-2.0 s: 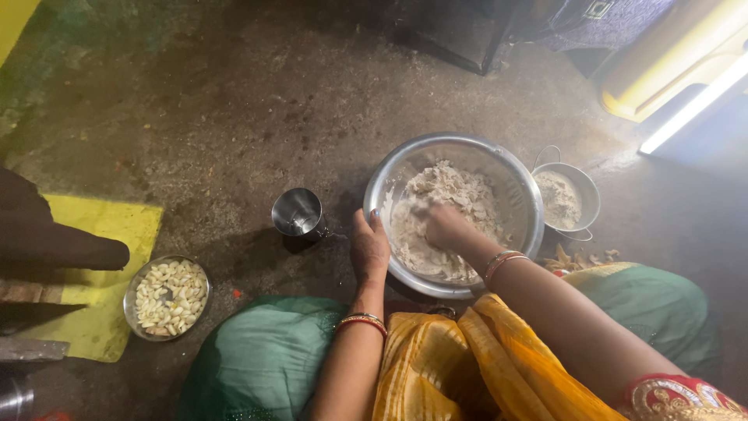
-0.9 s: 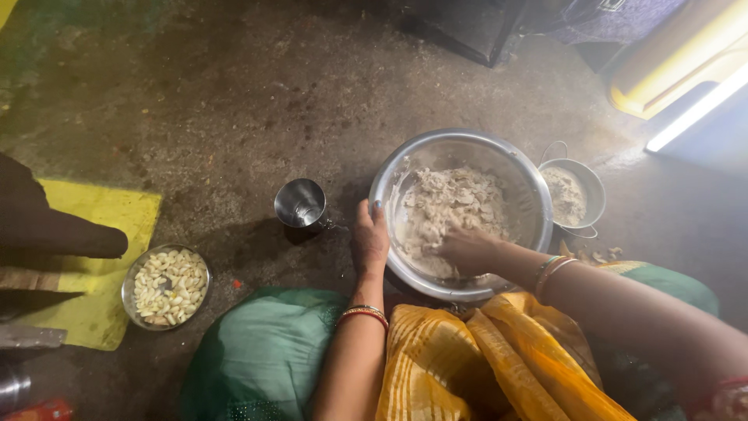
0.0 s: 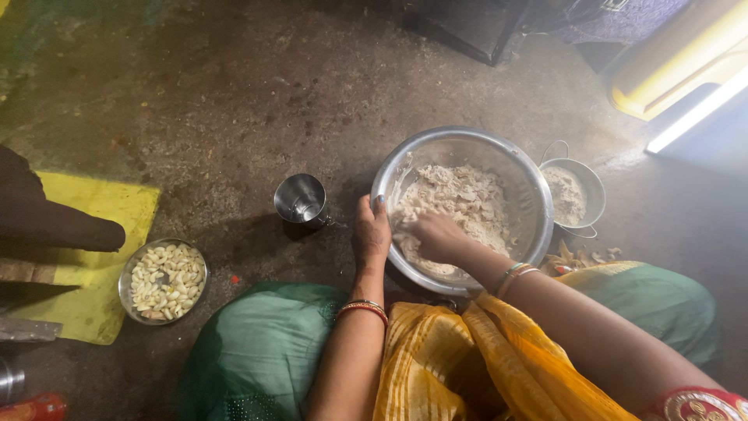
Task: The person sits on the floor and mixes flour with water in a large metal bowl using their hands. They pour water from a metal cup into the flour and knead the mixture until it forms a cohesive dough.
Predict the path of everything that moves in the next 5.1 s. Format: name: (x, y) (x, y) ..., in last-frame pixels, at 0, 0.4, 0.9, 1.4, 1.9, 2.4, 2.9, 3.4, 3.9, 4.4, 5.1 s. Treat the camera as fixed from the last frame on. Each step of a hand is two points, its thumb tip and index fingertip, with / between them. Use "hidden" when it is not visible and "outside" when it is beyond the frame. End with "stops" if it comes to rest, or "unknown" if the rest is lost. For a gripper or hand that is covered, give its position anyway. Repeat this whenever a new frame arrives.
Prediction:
right hand: (425, 237)/(394, 230) (439, 208)/(455, 178) (447, 253)/(427, 236) (432, 210)/(419, 183) (435, 232)/(440, 218) (458, 246)/(478, 248) (425, 236)/(423, 212) (444, 219)/(446, 205) (456, 233)/(438, 208) (409, 233)/(390, 199) (445, 236)/(417, 224)

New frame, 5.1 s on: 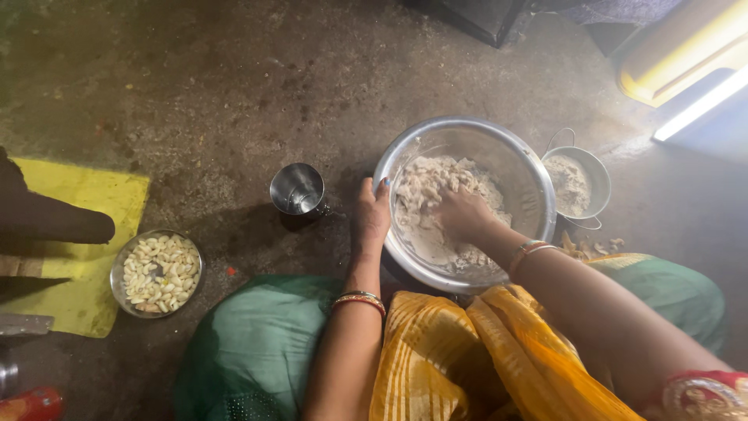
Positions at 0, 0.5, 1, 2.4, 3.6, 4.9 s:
flour dough: (445, 210) (449, 206) (448, 207) (454, 206) (452, 209) (461, 222)
left hand: (386, 180)/(381, 184) (381, 181)/(375, 184) (383, 180)/(374, 181) (384, 184)/(375, 185) (385, 182)/(373, 186) (336, 175)/(270, 183)
right hand: (446, 222)/(417, 210) (442, 216)/(432, 188) (446, 235)/(415, 226) (475, 209)/(474, 182) (466, 179)/(467, 176) (483, 212)/(453, 187)

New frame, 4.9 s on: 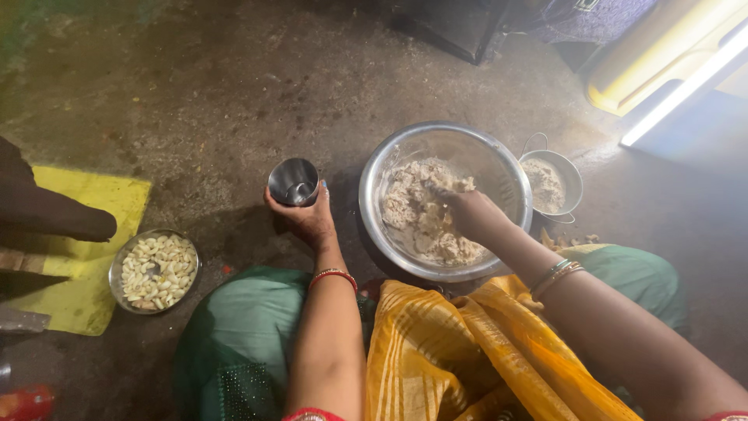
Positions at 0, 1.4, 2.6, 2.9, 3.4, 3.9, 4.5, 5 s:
large steel mixing bowl: (445, 201) (445, 201) (445, 201) (445, 201) (445, 201) (445, 201) (445, 201) (431, 188)
steel cup: (293, 185) (409, 173) (409, 173) (408, 178) (399, 176) (343, 160) (274, 177) (279, 181)
flour dough: (430, 210) (447, 215) (445, 212) (441, 213) (436, 212) (436, 212) (431, 207) (424, 199)
left hand: (324, 182)/(264, 187) (409, 199)/(386, 142) (409, 201)/(389, 146) (410, 206)/(404, 152) (414, 186)/(419, 159) (366, 174)/(303, 148) (302, 179)/(243, 185) (357, 175)/(351, 174)
right hand: (454, 211)/(428, 190) (456, 191)/(461, 187) (455, 203)/(456, 188) (449, 190)/(440, 193) (434, 194)/(420, 196) (423, 159)/(410, 157) (431, 183)/(428, 200) (435, 179)/(425, 166)

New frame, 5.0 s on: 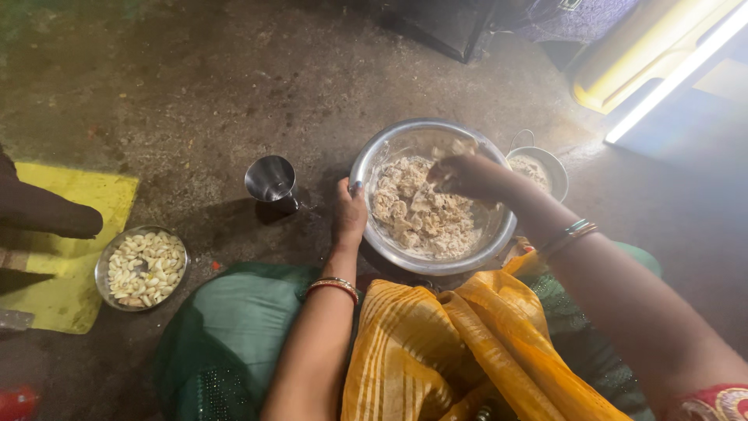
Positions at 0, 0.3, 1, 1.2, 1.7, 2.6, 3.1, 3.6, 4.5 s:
large steel mixing bowl: (434, 196) (440, 210) (441, 218) (440, 219) (437, 215) (434, 223) (431, 225) (432, 224) (430, 210)
flour dough: (425, 208) (427, 215) (426, 221) (422, 221) (419, 215) (427, 230) (413, 225) (419, 219) (418, 209)
right hand: (437, 188)/(428, 175) (430, 180)/(437, 166) (422, 238)/(393, 220) (415, 219)/(397, 204) (411, 222)/(400, 206) (458, 258)/(433, 253) (416, 234)/(416, 227) (413, 219)/(405, 210) (425, 248)/(408, 220)

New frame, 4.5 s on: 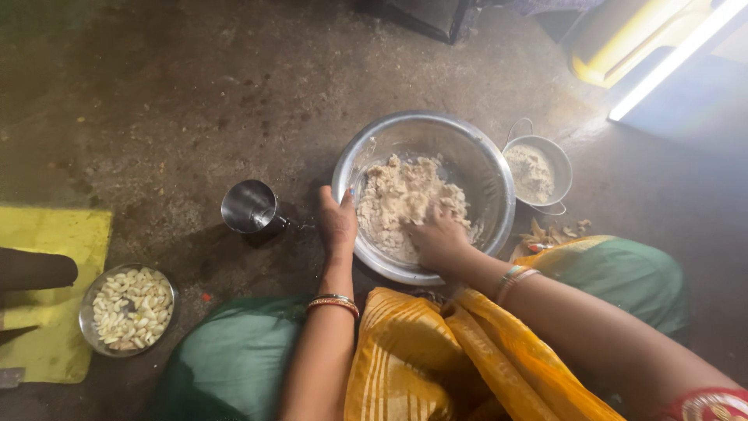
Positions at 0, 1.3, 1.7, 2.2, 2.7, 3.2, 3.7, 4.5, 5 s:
large steel mixing bowl: (423, 198) (431, 211) (435, 213) (436, 221) (428, 207) (430, 209) (430, 214) (440, 224) (426, 215)
flour dough: (409, 208) (414, 217) (419, 225) (418, 231) (413, 218) (419, 219) (406, 231) (404, 236) (409, 229)
left hand: (349, 191)/(334, 189) (354, 192)/(342, 189) (357, 185)/(349, 188) (359, 189)/(347, 187) (348, 187)/(339, 192) (352, 187)/(342, 192) (354, 189)/(343, 194) (363, 193)/(351, 196) (348, 190)/(337, 196)
right hand: (421, 247)/(400, 216) (419, 198)/(422, 158) (387, 261)/(362, 243) (389, 243)/(371, 232) (420, 221)/(399, 196) (464, 220)/(458, 179) (406, 238)/(372, 211) (396, 225)/(392, 201) (450, 254)/(414, 236)

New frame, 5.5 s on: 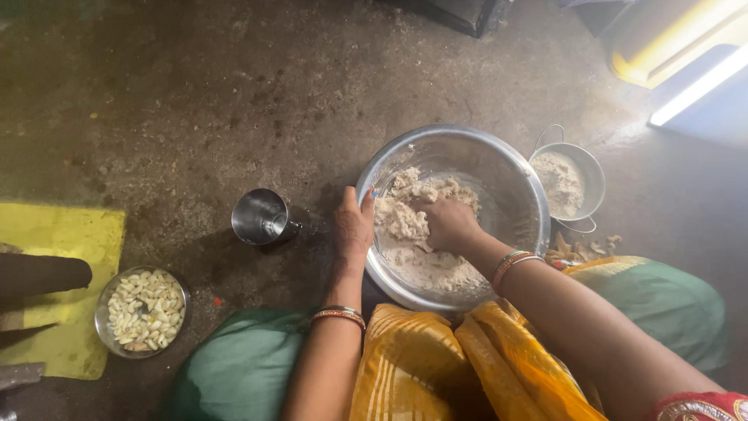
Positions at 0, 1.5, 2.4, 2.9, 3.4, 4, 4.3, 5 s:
flour dough: (425, 228) (436, 229) (435, 225) (425, 233) (430, 231) (435, 225) (430, 219) (427, 211)
left hand: (372, 192)/(360, 198) (371, 184)/(366, 193) (366, 175)/(365, 182) (370, 184)/(365, 191) stops
right hand: (441, 232)/(411, 203) (418, 178)/(421, 170) (460, 233)/(443, 199) (426, 223)/(410, 187) (434, 203)/(419, 175) (466, 252)/(458, 226) (466, 224)/(450, 197) (461, 215)/(467, 192)

